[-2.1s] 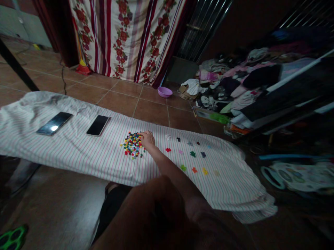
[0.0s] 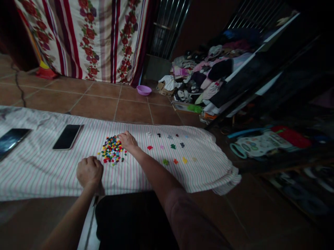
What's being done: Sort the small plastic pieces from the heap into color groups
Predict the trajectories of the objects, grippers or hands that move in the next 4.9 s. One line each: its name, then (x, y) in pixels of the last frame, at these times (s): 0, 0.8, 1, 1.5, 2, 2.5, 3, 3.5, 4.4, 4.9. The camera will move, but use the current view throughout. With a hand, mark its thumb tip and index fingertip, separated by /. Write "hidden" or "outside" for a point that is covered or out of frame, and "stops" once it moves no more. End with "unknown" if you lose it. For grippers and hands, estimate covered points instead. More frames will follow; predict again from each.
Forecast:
dark gray plastic piece: (119, 137) (169, 140) (179, 146) (183, 147) (185, 147) hidden hidden hidden hidden hidden
light gray plastic piece: hidden hidden hidden hidden hidden hidden hidden hidden (111, 138) (127, 136)
right hand: (120, 138)/(118, 139) (169, 143)/(168, 140) (181, 147)/(179, 144) (185, 151)/(183, 147) (185, 151)/(185, 147) (174, 142)/(172, 139) (130, 139)/(127, 140) (115, 139)/(112, 141) (112, 138)/(111, 139) (130, 138)/(126, 136)

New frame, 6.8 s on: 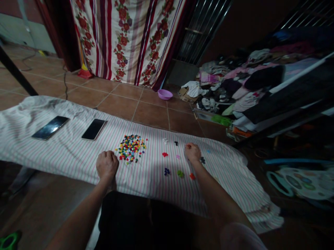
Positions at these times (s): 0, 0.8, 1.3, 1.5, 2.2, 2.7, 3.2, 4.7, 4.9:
black plastic piece: hidden hidden (135, 140) (136, 139) (145, 138) (175, 142) (177, 144) hidden hidden
right hand: (188, 147)/(186, 146) (141, 140)/(137, 139) (138, 140)/(135, 141) (137, 140)/(135, 140) (146, 139)/(144, 138) (176, 143)/(173, 141) (179, 147)/(177, 143) (177, 142)/(177, 140) (172, 139)/(171, 138)

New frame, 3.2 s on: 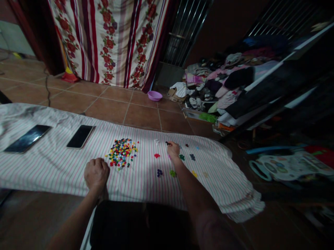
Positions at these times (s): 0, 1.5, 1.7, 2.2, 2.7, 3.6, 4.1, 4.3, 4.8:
brown plastic piece: hidden hidden hidden hidden hidden (134, 144) (178, 143) (186, 145) (187, 145)
right hand: (170, 146)/(168, 143) (168, 142)/(168, 140) (163, 139)/(161, 138) (127, 148)/(124, 149) (127, 149)/(125, 150) (137, 147)/(134, 146) (179, 144)/(176, 143) (188, 147)/(185, 145) (187, 146)/(186, 146)

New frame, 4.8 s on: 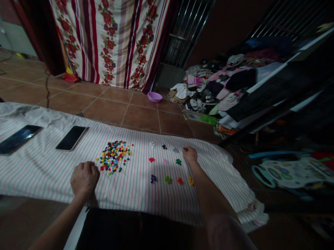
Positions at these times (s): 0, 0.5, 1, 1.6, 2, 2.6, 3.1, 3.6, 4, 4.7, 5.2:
black plastic piece: hidden hidden hidden hidden hidden hidden hidden hidden (115, 153) (159, 146) (167, 146)
right hand: (184, 150)/(184, 149) (184, 148)/(183, 148) (184, 149)/(182, 148) (168, 145)/(165, 142) (126, 152)/(123, 151) (115, 156)/(113, 158) (115, 157)/(114, 158) (114, 158)/(114, 157) (117, 154)/(114, 154) (160, 148)/(157, 146) (169, 148)/(166, 144)

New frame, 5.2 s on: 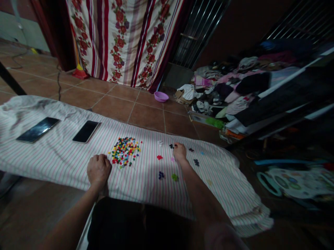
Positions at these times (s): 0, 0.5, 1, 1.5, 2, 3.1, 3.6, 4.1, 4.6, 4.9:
black plastic piece: hidden hidden hidden hidden hidden hidden (130, 145) (146, 145) (170, 146) (173, 148)
right hand: (176, 148)/(173, 144) (173, 148)/(171, 143) (171, 148)/(169, 145) (171, 147)/(169, 144) (169, 143)/(167, 142) (130, 147)/(131, 148) (132, 147)/(131, 146) (147, 147)/(144, 145) (171, 149)/(169, 146) (175, 151)/(173, 147)

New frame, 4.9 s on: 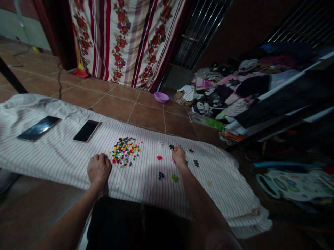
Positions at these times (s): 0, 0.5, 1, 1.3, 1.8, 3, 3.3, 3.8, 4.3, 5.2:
black plastic piece: hidden hidden hidden hidden hidden (134, 146) (135, 146) (160, 144) (172, 146) hidden
right hand: (175, 152)/(173, 148) (175, 152)/(173, 148) (170, 149)/(168, 147) (156, 147)/(153, 146) (135, 147)/(134, 148) (134, 148)/(134, 147) (137, 149)/(137, 147) (161, 147)/(159, 144) (175, 147)/(173, 146) (161, 145)/(158, 144)

